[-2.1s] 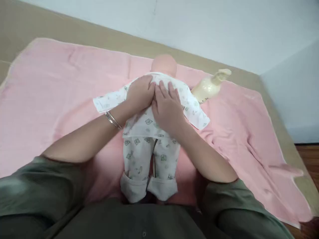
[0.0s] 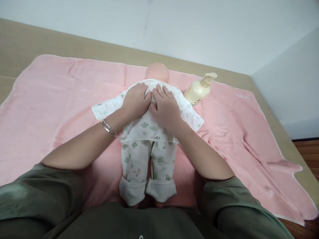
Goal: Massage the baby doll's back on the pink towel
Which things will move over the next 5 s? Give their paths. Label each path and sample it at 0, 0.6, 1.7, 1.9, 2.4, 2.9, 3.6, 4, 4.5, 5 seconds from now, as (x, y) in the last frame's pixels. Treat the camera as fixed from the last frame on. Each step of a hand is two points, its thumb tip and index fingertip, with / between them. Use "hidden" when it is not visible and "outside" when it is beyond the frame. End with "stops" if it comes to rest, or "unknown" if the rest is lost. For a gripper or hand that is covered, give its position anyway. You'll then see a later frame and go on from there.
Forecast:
left hand: (148, 91)/(150, 95) (149, 92)/(149, 95) (150, 98)/(151, 93) (150, 97)/(151, 93) (149, 91)/(150, 86) (152, 98)/(151, 88) (150, 94)/(151, 85) (152, 97)/(152, 87) (150, 93)/(151, 84) (150, 94)/(151, 84)
right hand: (153, 102)/(152, 88) (156, 99)/(159, 86) (157, 97)/(157, 84) (157, 97)/(158, 85) (153, 104)/(152, 90) (158, 96)/(160, 83) (156, 98)/(154, 86) (157, 96)/(158, 83) (156, 100)/(155, 88) (156, 98)/(156, 85)

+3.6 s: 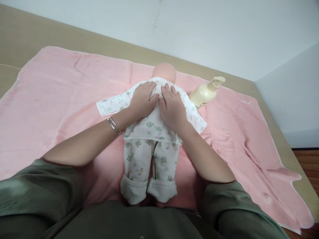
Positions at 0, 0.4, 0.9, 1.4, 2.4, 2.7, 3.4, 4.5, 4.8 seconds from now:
right hand: (161, 98)/(160, 85) (162, 96)/(164, 83) (161, 100)/(161, 88) (162, 98)/(162, 85) (163, 97)/(166, 84) (159, 101)/(160, 89) (157, 103)/(161, 88) (160, 97)/(159, 84) (166, 92)/(165, 79)

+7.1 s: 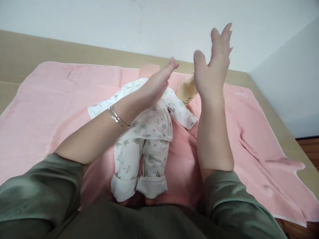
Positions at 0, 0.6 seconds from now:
left hand: (170, 59)/(182, 68) (175, 52)/(192, 61)
right hand: (195, 54)/(203, 28) (184, 63)/(177, 72)

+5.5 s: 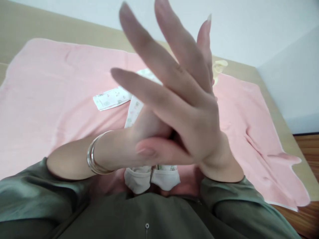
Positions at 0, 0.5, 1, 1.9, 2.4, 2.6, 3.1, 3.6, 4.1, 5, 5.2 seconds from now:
baby doll in white patterned pajamas: (137, 112) (137, 112) (137, 112) (153, 118) stops
right hand: (106, 144)/(98, 72) (102, 135)/(75, 107) (160, 84)/(157, 54) (156, 97)/(155, 80) (163, 89)/(173, 78) (156, 97)/(156, 82) (157, 93)/(161, 77) (162, 84)/(163, 71) (157, 92)/(154, 77) (164, 84)/(165, 70) (162, 88)/(167, 77)

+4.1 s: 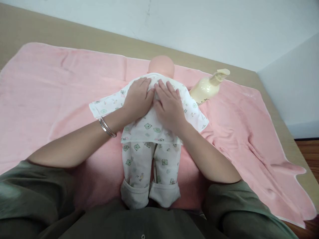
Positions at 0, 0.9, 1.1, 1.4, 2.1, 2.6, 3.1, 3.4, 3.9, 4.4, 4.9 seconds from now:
left hand: (154, 88)/(152, 80) (158, 100)/(159, 85) (156, 95)/(155, 81) (153, 89)/(153, 79) (158, 98)/(158, 84) (156, 94)/(154, 82) (153, 89)/(152, 79) (160, 99)/(161, 86) (153, 86)/(153, 80) (158, 95)/(155, 84) (153, 86)/(152, 93)
right hand: (157, 100)/(153, 84) (163, 91)/(164, 77) (161, 96)/(167, 84) (156, 104)/(158, 89) (163, 95)/(167, 83) (160, 93)/(165, 78) (155, 106)/(154, 90) (162, 90)/(168, 77) (153, 104)/(152, 87) (159, 91)/(161, 77) (153, 106)/(152, 89)

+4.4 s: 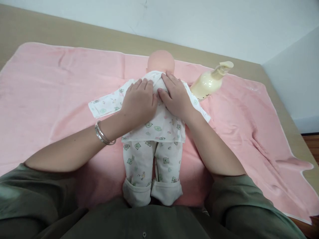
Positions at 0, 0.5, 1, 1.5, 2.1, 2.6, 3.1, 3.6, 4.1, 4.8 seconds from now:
left hand: (157, 91)/(155, 81) (152, 82)/(151, 90) (151, 81)/(152, 89) (158, 97)/(157, 81) (150, 87)/(155, 78) (151, 87)/(156, 79) (150, 87)/(157, 79) (151, 86)/(156, 78) (149, 87)/(154, 78) (187, 70)/(187, 62)
right hand: (159, 88)/(160, 73) (153, 103)/(151, 86) (155, 99)/(160, 82) (162, 88)/(163, 75) (162, 88)/(163, 74) (155, 96)/(154, 80) (158, 94)/(150, 76) (160, 93)/(152, 78) (157, 94)/(151, 79) (229, 54)/(228, 17)

